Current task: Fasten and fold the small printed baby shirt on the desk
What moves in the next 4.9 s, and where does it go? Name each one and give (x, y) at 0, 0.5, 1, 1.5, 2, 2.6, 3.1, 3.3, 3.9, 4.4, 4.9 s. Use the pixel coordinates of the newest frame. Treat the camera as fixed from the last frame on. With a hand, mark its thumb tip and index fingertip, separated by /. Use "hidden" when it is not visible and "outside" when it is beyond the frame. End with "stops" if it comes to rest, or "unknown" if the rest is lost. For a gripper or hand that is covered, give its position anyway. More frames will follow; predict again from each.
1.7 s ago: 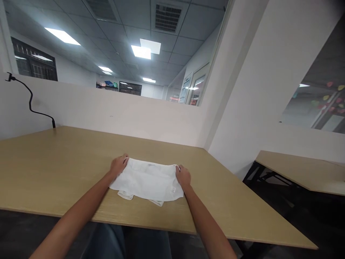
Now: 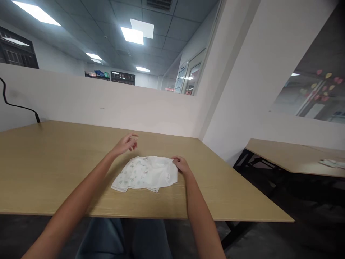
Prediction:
left hand: (138, 140)/(139, 139) (128, 160)/(127, 164) (131, 163)/(125, 167) (129, 170)/(126, 171) (129, 169)/(127, 162) (132, 166)/(133, 164) (123, 161)/(126, 160) stops
right hand: (174, 162)/(172, 160) (169, 154)/(170, 152) (167, 160)/(168, 162) (159, 169)/(158, 169) (160, 167)/(160, 160) (168, 166)/(169, 167) (173, 164)/(173, 163) (169, 168)/(171, 168) (174, 163)/(172, 163) (176, 169)/(175, 166) (178, 160)/(178, 159)

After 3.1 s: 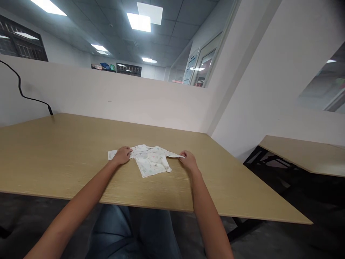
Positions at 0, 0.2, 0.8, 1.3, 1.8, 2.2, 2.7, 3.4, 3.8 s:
right hand: (180, 158)/(180, 157) (176, 161)/(178, 161) (180, 157)/(179, 156) (183, 162)/(182, 159) (185, 154)/(185, 153) (191, 153)/(192, 145) (175, 157)/(172, 154) (166, 170)/(163, 174) (165, 171)/(161, 175)

